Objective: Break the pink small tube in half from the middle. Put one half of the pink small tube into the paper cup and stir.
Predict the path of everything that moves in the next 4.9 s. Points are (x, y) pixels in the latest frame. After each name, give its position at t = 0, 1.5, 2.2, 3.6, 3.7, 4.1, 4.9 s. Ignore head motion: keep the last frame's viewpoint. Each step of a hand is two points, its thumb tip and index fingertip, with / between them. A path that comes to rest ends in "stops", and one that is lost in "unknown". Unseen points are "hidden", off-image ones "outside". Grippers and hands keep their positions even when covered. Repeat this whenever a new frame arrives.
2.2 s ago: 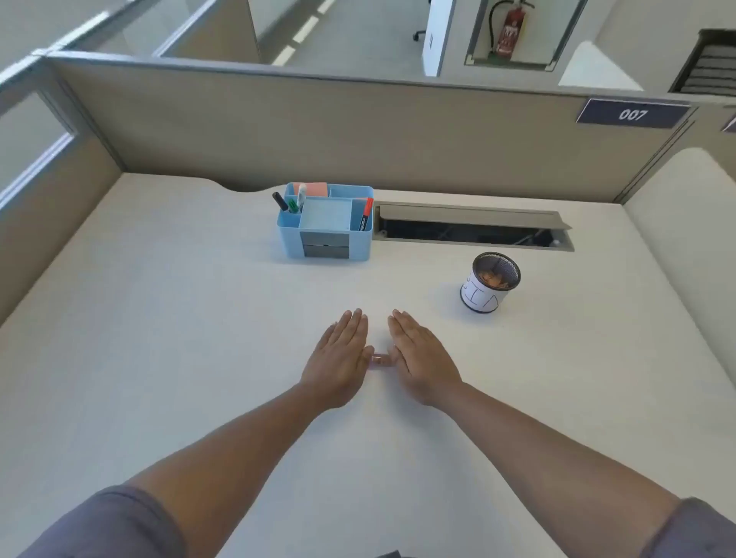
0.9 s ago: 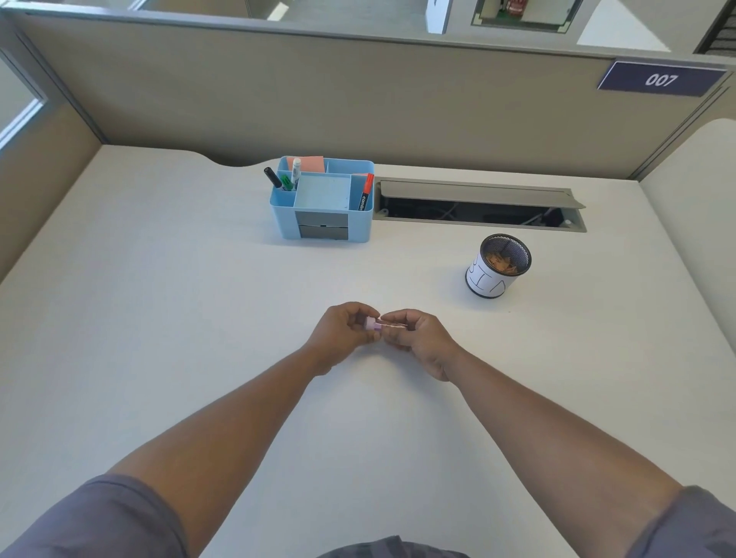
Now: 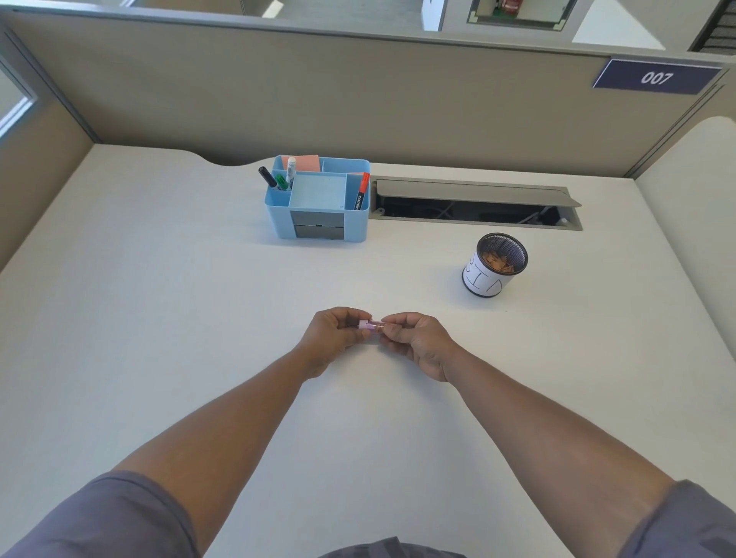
small translucent pink tube: (381, 326) (381, 325) (458, 297) (525, 255) (522, 255) (520, 244) (518, 237)
pink tube cap: (363, 324) (355, 316) (400, 306) (411, 300) stops
left hand: (371, 335)/(368, 322) (358, 320)/(357, 312) (405, 308)/(397, 305) (415, 300)/(408, 300) stops
right hand: (384, 332)/(383, 325) (387, 338)/(385, 331) (452, 305)/(450, 303) (521, 262)/(530, 257) (522, 261)/(526, 253) (522, 250)/(524, 242) (521, 239)/(520, 232)

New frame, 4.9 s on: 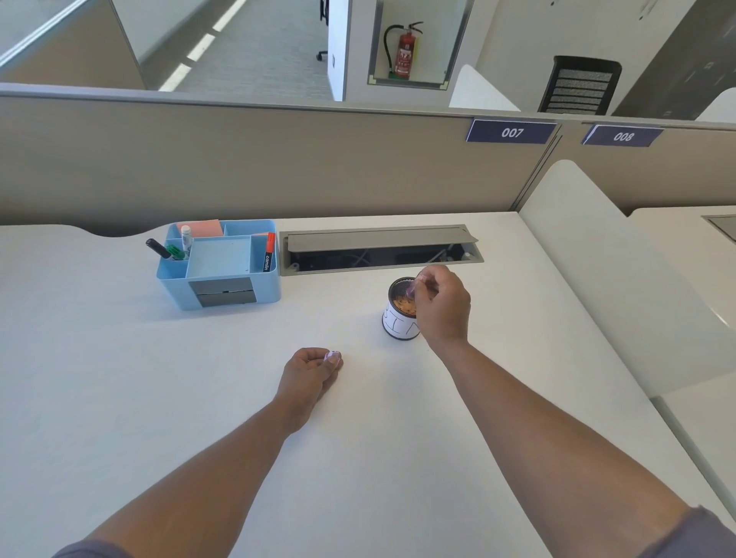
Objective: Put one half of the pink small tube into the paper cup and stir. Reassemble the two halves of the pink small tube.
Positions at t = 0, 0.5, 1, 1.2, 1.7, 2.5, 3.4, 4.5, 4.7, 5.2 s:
small translucent pink tube: (420, 282) (422, 280) (425, 284) (430, 286) (395, 304) (302, 375) (302, 383) stops
pink tube cap: (332, 356) (333, 356) (332, 355) (333, 356) (323, 363) (281, 381) stops
left hand: (336, 355)/(330, 356) (336, 356)/(330, 356) (336, 356)/(331, 356) (336, 356)/(330, 357) (327, 363)/(323, 363) (281, 378)/(281, 370) (280, 393)/(278, 378) (281, 390)/(280, 378) stops
right hand: (424, 283)/(422, 277) (427, 282)/(427, 267) (434, 283)/(440, 266) (443, 287)/(450, 273) (409, 306)/(410, 294) (316, 372)/(320, 363) (315, 386)/(318, 377) (317, 402)/(314, 387) (319, 401)/(314, 386) (316, 393)/(314, 387)

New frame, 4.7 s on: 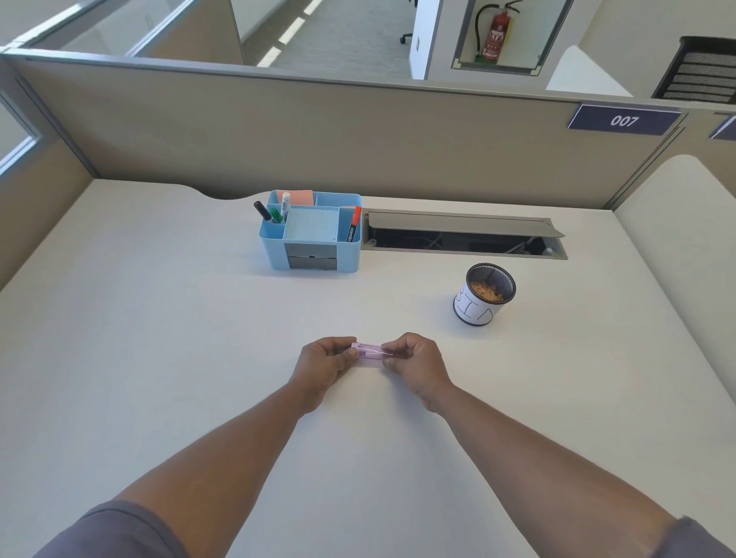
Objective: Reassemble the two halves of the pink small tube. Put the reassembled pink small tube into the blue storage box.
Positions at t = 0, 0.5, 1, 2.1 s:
small translucent pink tube: (373, 352) (372, 350) (365, 301) (314, 228)
pink tube cap: (355, 349) (355, 346) (346, 296) (297, 227)
left hand: (356, 352)/(354, 343) (356, 349)/(353, 341) (320, 332)/(326, 316) (313, 306)/(313, 284)
right hand: (388, 367)/(385, 352) (386, 360)/(385, 354) (376, 311)/(372, 307) (328, 232)/(326, 226)

